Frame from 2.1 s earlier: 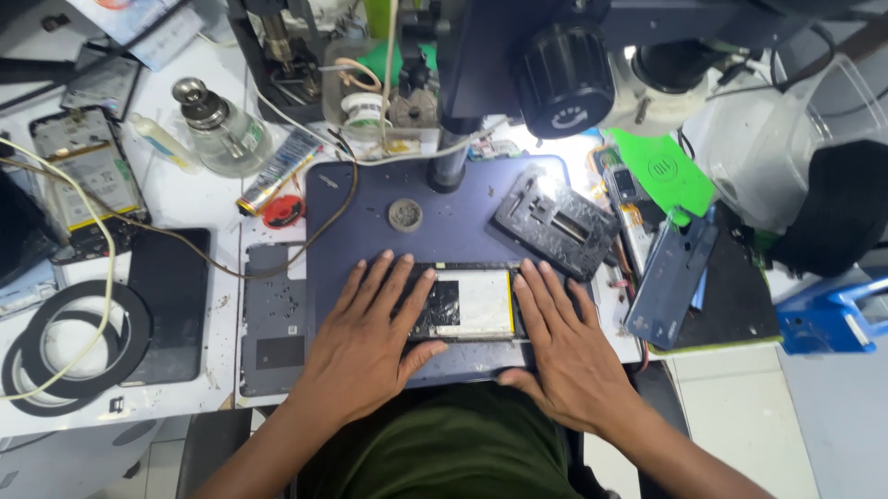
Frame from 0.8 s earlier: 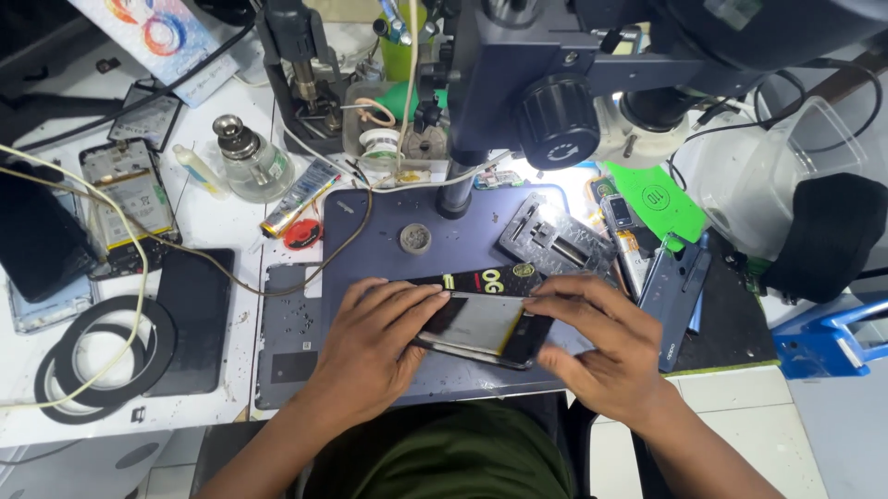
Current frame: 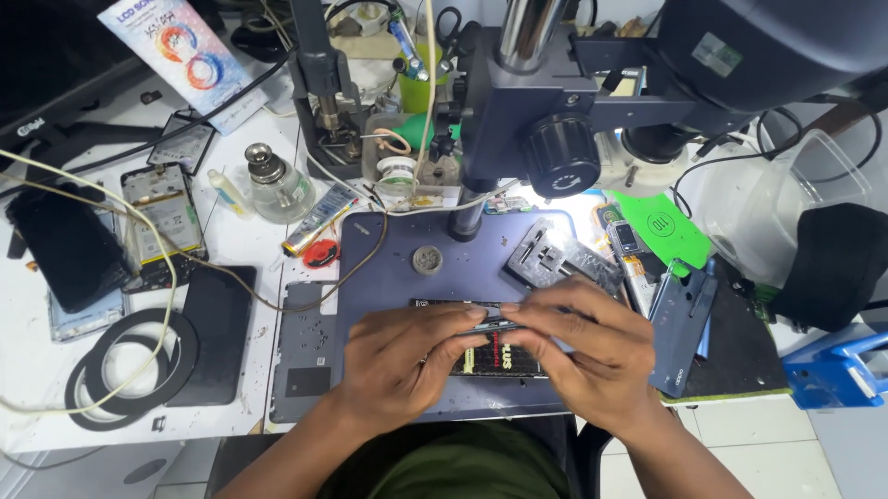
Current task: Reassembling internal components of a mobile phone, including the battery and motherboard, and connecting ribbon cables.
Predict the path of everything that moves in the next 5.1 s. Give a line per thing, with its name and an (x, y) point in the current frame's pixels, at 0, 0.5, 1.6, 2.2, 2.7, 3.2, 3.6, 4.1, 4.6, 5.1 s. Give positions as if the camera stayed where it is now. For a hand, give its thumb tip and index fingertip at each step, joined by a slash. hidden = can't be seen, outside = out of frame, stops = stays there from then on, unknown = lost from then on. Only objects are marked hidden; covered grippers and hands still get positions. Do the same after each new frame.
opened black smartphone with white battery: (488, 324) (472, 338) (494, 329) (526, 324) (544, 326) (522, 329) (526, 330) (489, 336) (481, 339) (478, 340)
left hand: (482, 342)/(475, 320) (455, 352)/(452, 333) (468, 344)/(462, 322) (507, 338)/(511, 321) (519, 343)/(507, 322) (527, 342)/(523, 321) (522, 338)/(518, 326) (473, 344)/(471, 328) stops
right hand: (510, 335)/(513, 310) (504, 347)/(491, 320) (542, 342)/(532, 323) (561, 331)/(560, 322) (583, 338)/(588, 325) (556, 343)/(562, 313) (550, 344)/(555, 307) (524, 349)/(519, 324) (496, 347)/(487, 332) (498, 344)/(480, 336)

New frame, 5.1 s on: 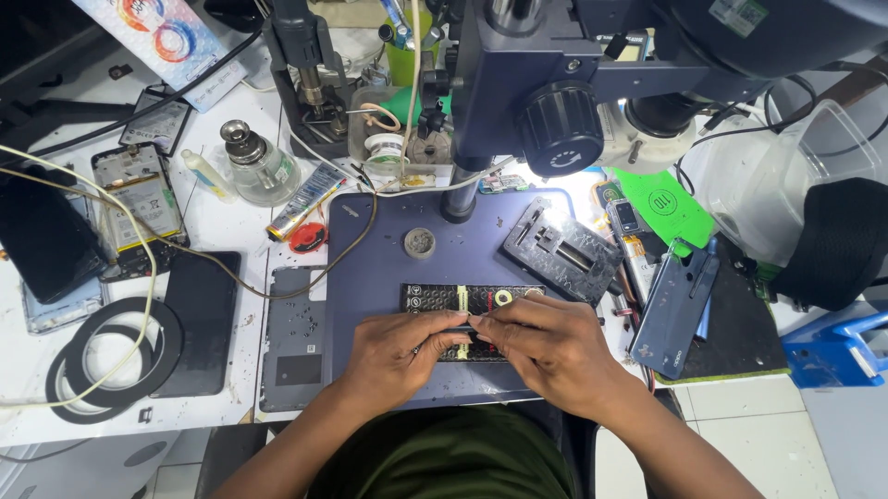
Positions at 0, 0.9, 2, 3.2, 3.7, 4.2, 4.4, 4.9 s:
opened black smartphone with white battery: (470, 327) (484, 327) (503, 322) (494, 340) stops
left hand: (462, 336)/(460, 317) (452, 339)/(453, 322) (494, 332)/(497, 323) (489, 355)/(474, 336) stops
right hand: (490, 331)/(472, 324) (520, 341)/(520, 323) (522, 331)/(513, 322) (521, 348)/(527, 326) (531, 361)/(522, 349) (524, 359)/(521, 350) (519, 357)/(519, 350) (529, 360)/(517, 344)

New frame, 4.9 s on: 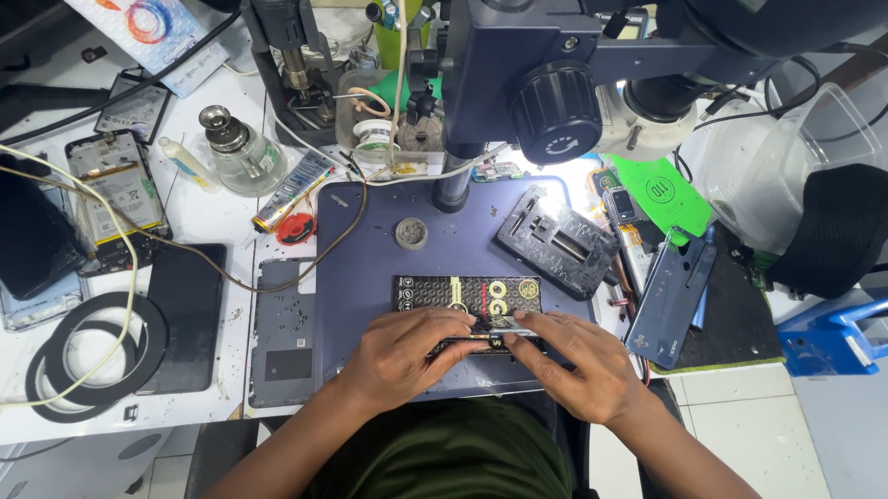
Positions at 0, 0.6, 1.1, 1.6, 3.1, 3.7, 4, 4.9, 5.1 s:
opened black smartphone with white battery: (486, 334) (470, 309) (477, 319) (464, 305) stops
dark blue phone back cover: (672, 301) (672, 301) (672, 301) (676, 304) (662, 325) stops
left hand: (485, 350)/(465, 333) (447, 342)/(434, 332) (453, 359)/(438, 287) (439, 348)/(421, 274) (453, 347)/(438, 298) (461, 340)/(444, 295) (464, 339)/(445, 296) (492, 348)/(489, 336) (488, 342)/(482, 329)
right hand: (526, 354)/(514, 337) (503, 335)/(491, 310) (517, 362)/(530, 298) (683, 270)/(703, 275) (499, 341)/(492, 332) (513, 330)/(499, 325) (506, 340)/(496, 328) (507, 341)/(505, 335) (515, 345)/(518, 313)

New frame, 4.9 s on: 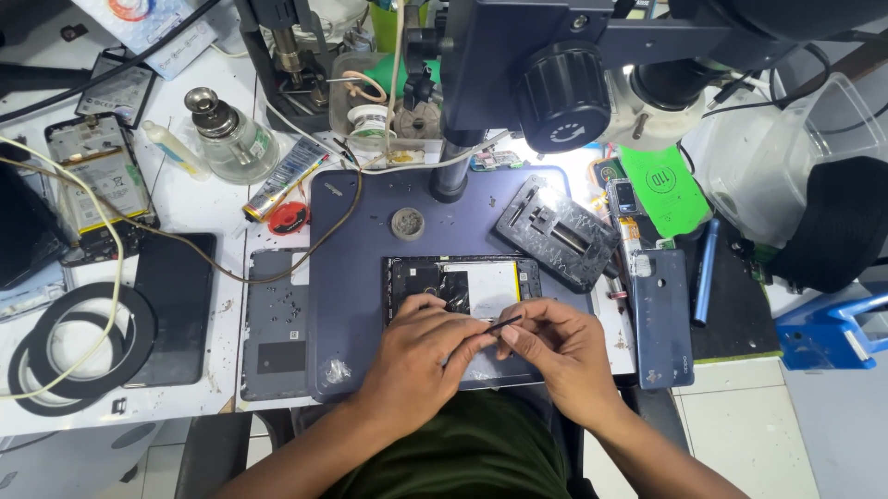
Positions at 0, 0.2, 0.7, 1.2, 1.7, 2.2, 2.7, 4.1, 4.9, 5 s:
left hand: (489, 340)/(487, 327) (485, 334)/(479, 320) (482, 337)/(481, 324) (485, 337)/(483, 320) (482, 336)/(479, 312) (459, 338)/(461, 324) (463, 332)/(460, 324) (470, 327)/(465, 268) (474, 317)/(470, 275) (476, 312)/(473, 276)
right hand: (504, 332)/(503, 327) (513, 336)/(516, 304) (512, 337)/(507, 321) (510, 342)/(507, 330) (509, 343)/(508, 331) (516, 341)/(510, 326) (515, 338)/(507, 319) (513, 326)/(513, 271) (533, 308)/(522, 290) (534, 302)/(525, 286)

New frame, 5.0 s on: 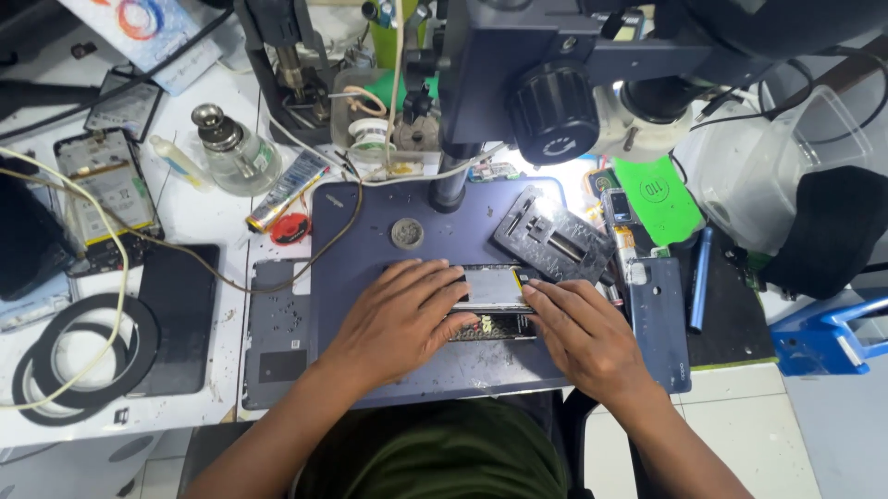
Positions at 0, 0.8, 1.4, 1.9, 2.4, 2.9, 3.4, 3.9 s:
opened black smartphone with white battery: (472, 288) (479, 292) (488, 293) (488, 299) (491, 294) (486, 295) (478, 292) (467, 303)
left hand: (472, 320)/(469, 285) (465, 302)/(474, 291) (467, 300)/(474, 293) (466, 303)/(473, 299) (467, 300)/(472, 298) (467, 298)/(474, 294) (465, 299)/(464, 287) (440, 311)/(428, 280)
right hand: (529, 310)/(520, 294) (521, 296)/(514, 288) (531, 295)/(531, 289) (529, 302)/(528, 298) (531, 303)/(539, 292) (517, 297)/(507, 289) (515, 296)/(516, 292) (509, 319)/(508, 301)

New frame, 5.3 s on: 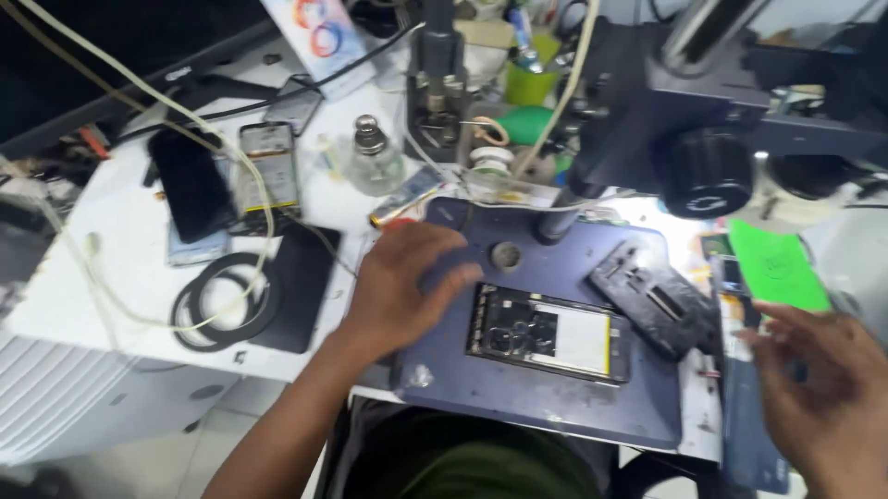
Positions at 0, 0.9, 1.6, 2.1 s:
left hand: (473, 270)/(463, 242) (243, 186)/(255, 179) (368, 302)/(362, 303) (364, 314)/(370, 315)
right hand: (751, 332)/(760, 304) (886, 307)/(863, 315) (689, 362)/(711, 347) (692, 357)/(703, 351)

